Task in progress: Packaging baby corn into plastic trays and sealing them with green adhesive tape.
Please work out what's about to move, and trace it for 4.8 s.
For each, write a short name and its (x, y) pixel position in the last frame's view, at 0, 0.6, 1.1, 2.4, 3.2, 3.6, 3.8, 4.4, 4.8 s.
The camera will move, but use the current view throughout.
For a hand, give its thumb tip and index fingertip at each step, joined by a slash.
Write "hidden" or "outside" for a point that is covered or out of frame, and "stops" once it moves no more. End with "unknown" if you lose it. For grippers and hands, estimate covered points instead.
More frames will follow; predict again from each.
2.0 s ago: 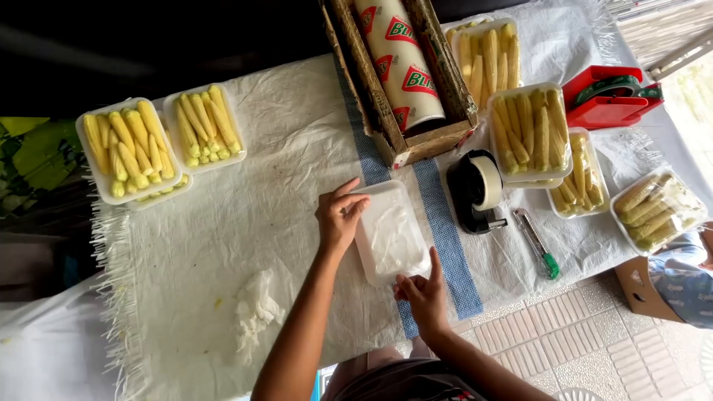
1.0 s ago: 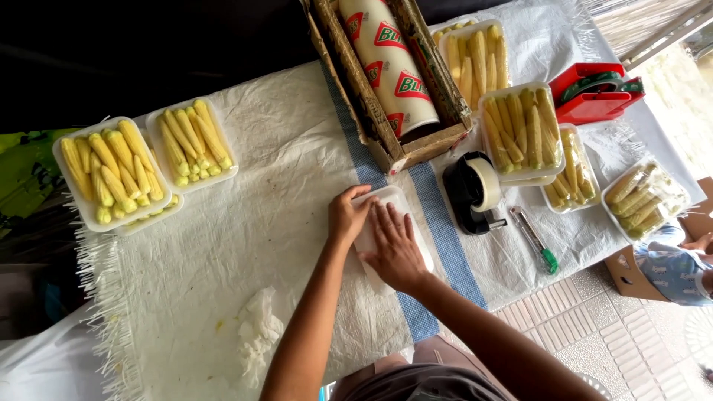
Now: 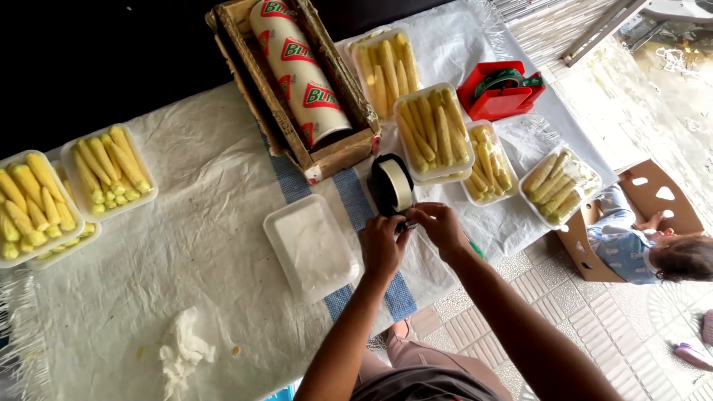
left hand: (411, 232)/(403, 221) (408, 229)/(400, 236) (415, 228)/(420, 233) (296, 201)/(294, 206) (305, 227)/(301, 227) (301, 222)/(298, 221) (299, 221)/(297, 220) (320, 235)/(309, 195) (295, 223)/(296, 220)
right hand: (401, 208)/(403, 213) (448, 297)/(443, 302) (440, 298)/(435, 302) (343, 284)/(366, 260) (342, 284)/(358, 262) (337, 283)/(352, 264) (337, 283)/(352, 264) (333, 284)/(347, 265) (336, 289)/(349, 268)

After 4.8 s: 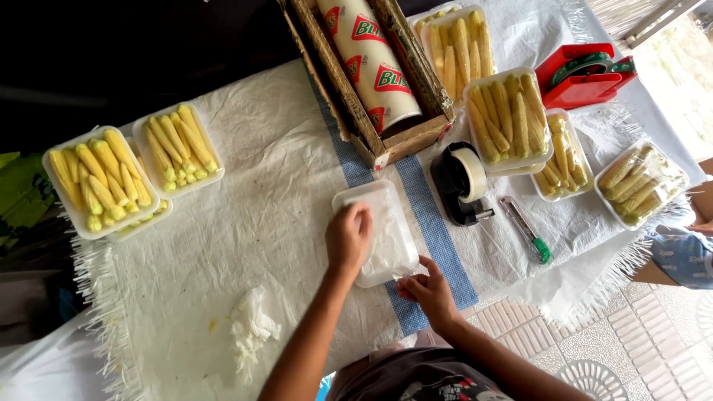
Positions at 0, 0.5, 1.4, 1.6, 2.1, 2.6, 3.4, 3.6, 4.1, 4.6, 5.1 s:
green utility knife: (526, 229) (526, 229) (520, 227) (526, 231) (495, 300) (437, 265) (423, 275) (419, 278) (440, 278) (503, 259) (514, 253)
left hand: (367, 212)/(368, 209) (404, 283)/(397, 288) (410, 288)/(401, 288) (410, 287)/(399, 288) (412, 289)/(407, 286) (410, 286)/(405, 287) (408, 286)/(403, 289) (409, 287)/(404, 290) (409, 294)/(403, 296) (411, 281)/(376, 266) (411, 286)/(409, 276)
right hand: (403, 280)/(413, 259) (406, 288)/(422, 258) (516, 251)/(533, 223) (522, 249)/(529, 246) (520, 316)/(505, 315) (461, 274)/(458, 266) (443, 269)/(430, 264) (437, 275)/(427, 268) (457, 278)/(448, 270) (521, 259)/(513, 245) (459, 268)/(447, 259)

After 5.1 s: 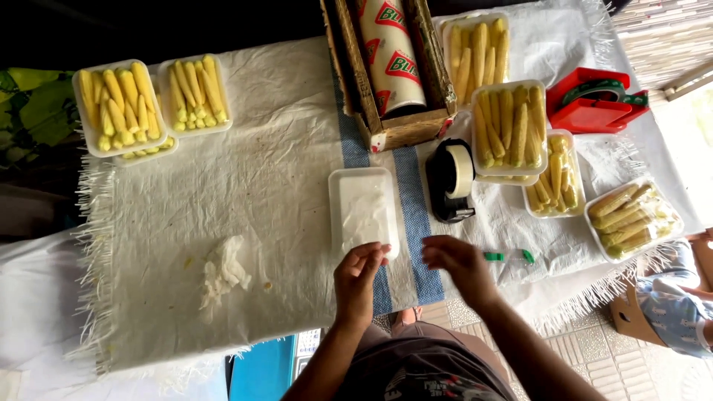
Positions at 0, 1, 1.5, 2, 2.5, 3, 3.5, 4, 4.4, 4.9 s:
white tray of wrapped baby corn: (363, 214) (364, 218) (365, 220) (365, 219) (354, 217) (358, 217) (451, 253) (618, 202) (628, 208) (628, 208)
left hand: (379, 251)/(380, 244) (351, 202)/(329, 181) (352, 208)/(332, 185) (349, 207)/(322, 190) (328, 207)/(370, 197) (342, 231)/(384, 225) (446, 242)/(490, 252) (480, 277)/(491, 266) (351, 227)/(354, 232) (107, 118)/(97, 146)
right hand: (431, 251)/(422, 241) (380, 187)/(380, 190) (376, 190)/(391, 183) (392, 187)/(395, 191) (350, 237)/(345, 204) (416, 295)/(406, 307) (515, 273)/(468, 262) (685, 229)/(644, 222) (635, 238)/(644, 227) unknown

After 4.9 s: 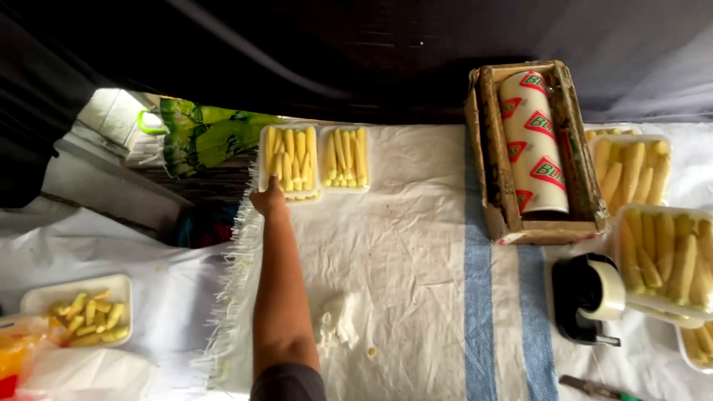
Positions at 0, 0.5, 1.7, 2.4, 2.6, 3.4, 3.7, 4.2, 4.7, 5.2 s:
white tray of wrapped baby corn: (290, 159) (297, 148) (492, 328) (502, 333) stops
left hand: (279, 167)/(260, 186) (276, 149)/(271, 161) (477, 289)/(451, 294) (551, 329)/(547, 324) (605, 352)/(601, 333) (622, 355)/(630, 361) (623, 351)/(618, 361) (549, 315)/(544, 294) (521, 288)/(524, 284) (520, 289)/(522, 284)

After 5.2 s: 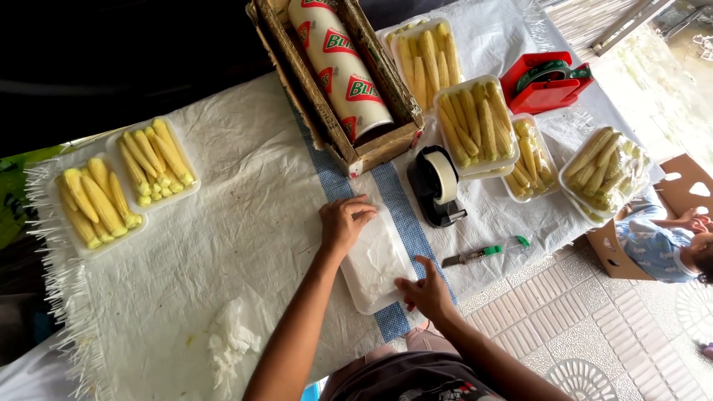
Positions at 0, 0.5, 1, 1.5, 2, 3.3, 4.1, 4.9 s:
left hand: (376, 213)/(376, 208) (368, 203)/(368, 193) (362, 203)/(372, 197) (451, 224)/(447, 212) (450, 220)/(444, 213) (358, 235)/(351, 224) (352, 218)/(350, 210) (350, 211)/(346, 215)
right hand: (397, 282)/(416, 258) (389, 248)/(388, 225) (434, 322)/(426, 311) (458, 197)/(454, 204) (502, 298)/(493, 303) (395, 305)/(412, 270) (385, 297)/(414, 266) (375, 342)/(365, 298)

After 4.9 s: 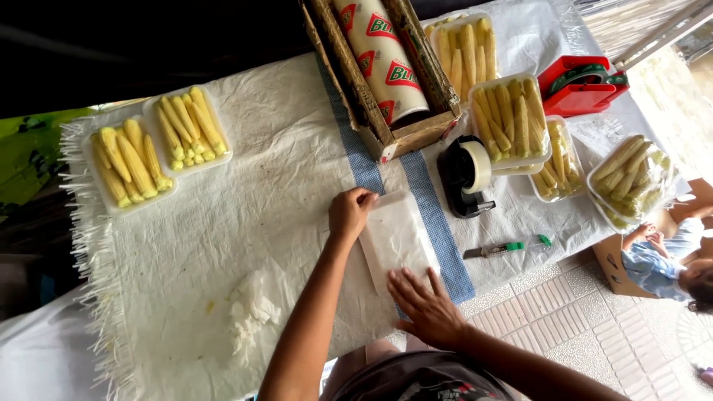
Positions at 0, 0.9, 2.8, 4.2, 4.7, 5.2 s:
white tray of wrapped baby corn: (398, 242) (498, 273) (578, 160) stops
white tray of wrapped baby corn: (130, 163) (130, 163) (117, 150) (406, 232) (398, 236) (398, 236)
left hand: (377, 194)/(372, 199) (585, 307)/(612, 301) (80, 184)/(91, 176) (400, 231)/(392, 233) (467, 226)/(458, 204) (490, 211)/(486, 197)
right hand: (392, 325)/(387, 281) (583, 260)/(533, 265) (565, 197)/(556, 192) (472, 223)/(466, 225) (494, 186)/(486, 191) (523, 266)/(514, 270)

